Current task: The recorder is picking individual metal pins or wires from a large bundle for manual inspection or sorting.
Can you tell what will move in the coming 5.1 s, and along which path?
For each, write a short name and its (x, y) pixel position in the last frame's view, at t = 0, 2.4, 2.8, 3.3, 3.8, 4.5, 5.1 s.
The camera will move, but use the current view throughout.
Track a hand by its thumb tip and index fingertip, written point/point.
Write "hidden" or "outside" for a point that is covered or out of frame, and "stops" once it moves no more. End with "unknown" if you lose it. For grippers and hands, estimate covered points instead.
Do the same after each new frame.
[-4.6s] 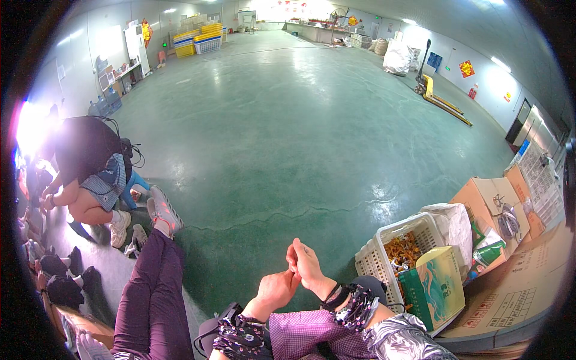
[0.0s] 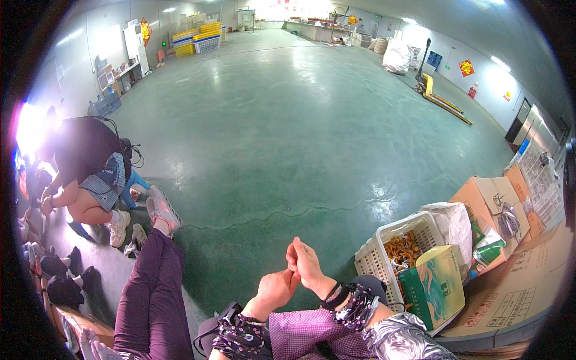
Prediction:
left hand: (302, 274)/(294, 277) (303, 274)/(295, 278) (311, 266)/(309, 270) (317, 259)/(317, 266) (317, 265)/(310, 269) (318, 265)/(309, 273) (315, 260)/(308, 261)

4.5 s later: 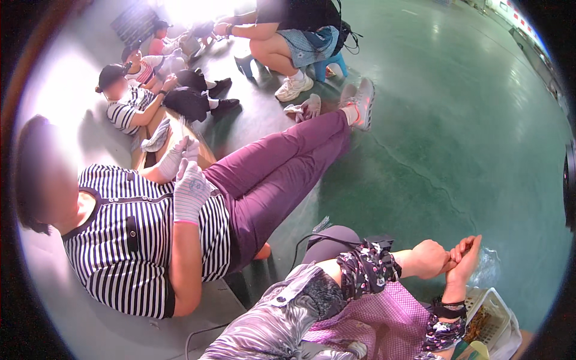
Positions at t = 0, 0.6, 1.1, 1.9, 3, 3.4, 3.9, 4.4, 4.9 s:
small bunch of short silver wires: hidden (465, 253) (465, 255) (469, 262) (326, 231) (326, 223) stops
left hand: (453, 266)/(439, 265) (458, 261)/(451, 255) (470, 257)/(460, 256) (463, 266)/(456, 258) (323, 240)/(317, 245) (324, 231)/(318, 237) (320, 233)/(313, 236) (315, 241)/(312, 235) (328, 252)/(332, 244)
right hand: (482, 235)/(471, 242) (487, 240)/(476, 242) (492, 239)/(486, 239) (503, 246)/(500, 252) unknown

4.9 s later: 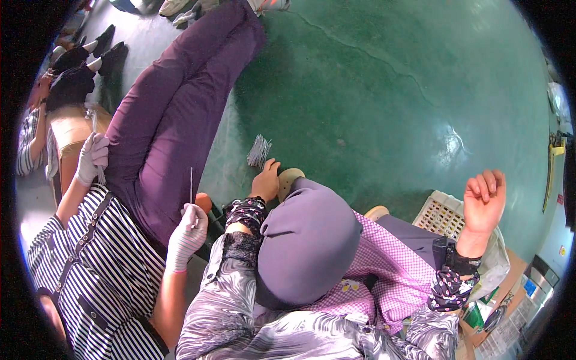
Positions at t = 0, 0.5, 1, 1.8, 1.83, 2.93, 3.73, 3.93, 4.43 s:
large bundle of long silver wires: hidden hidden hidden hidden hidden outside (383, 3) (505, 124) (490, 174)
left hand: (278, 176)/(280, 164) (272, 178)/(272, 165) (281, 183)/(282, 178) (445, 235)/(449, 208) (450, 245)/(459, 220) outside (404, 18)/(408, 24) (502, 145)/(497, 151) (471, 202)/(463, 203)
right hand: (502, 173)/(500, 177) (501, 171)/(498, 174) (504, 179)/(501, 183) (495, 167)/(486, 168) (493, 166)/(483, 165) (475, 162)/(459, 152) (486, 173)/(469, 159) (500, 180)/(484, 158) (499, 180)/(488, 163)

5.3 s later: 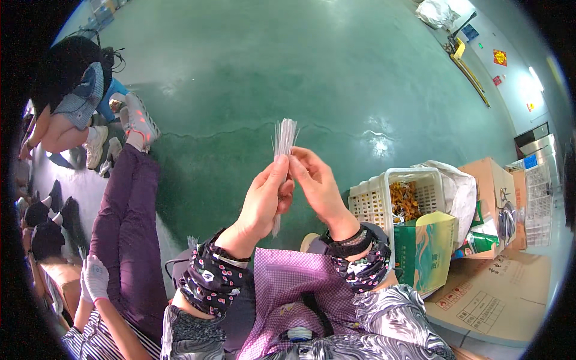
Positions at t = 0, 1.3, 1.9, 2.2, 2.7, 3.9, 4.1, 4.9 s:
large bundle of long silver wires: (282, 171) (278, 176) (275, 175) (276, 178) (259, 166) (255, 163) (246, 156) (169, 148)
thin silver wire strand: hidden (294, 160) (292, 159) (306, 159) (314, 172) (294, 189) (287, 174) (289, 161)
left hand: (280, 158)/(296, 174) (287, 167)/(294, 170) (286, 166)/(292, 167) (287, 166)/(291, 171) (273, 152)/(282, 156) (279, 158)/(285, 162) (270, 152)/(275, 154) (198, 136)/(200, 130)
right hand: (296, 160)/(286, 155) (300, 160)/(296, 162) (302, 159)/(297, 158) (325, 146)/(319, 144) (323, 154)/(315, 155) (294, 171)/(282, 183) (292, 172)/(281, 184) (297, 166)/(288, 179)

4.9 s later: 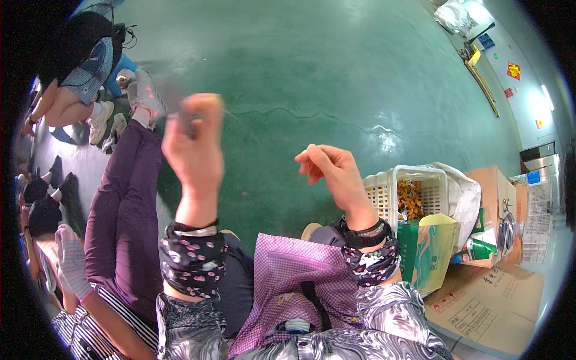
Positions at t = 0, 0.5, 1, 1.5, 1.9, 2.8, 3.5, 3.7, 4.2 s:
large bundle of long silver wires: (184, 121) (314, 187) (253, 135) (256, 124) (246, 132) stops
thin silver wire strand: (305, 145) (307, 137) (293, 158) (294, 153) (288, 143) (281, 142) stops
left hand: (217, 112)/(219, 106) (317, 183)/(322, 179) (285, 129)/(283, 124) (283, 121)/(284, 121) (266, 115)/(269, 116) (260, 114)/(263, 116) stops
right hand: (312, 151)/(301, 163) (313, 148)/(302, 161) (300, 163)/(293, 173) (300, 163)/(298, 174) (303, 159)/(304, 163) (298, 159)/(293, 169) (303, 160)/(296, 176) (297, 163)/(290, 174) (308, 160)/(292, 175)

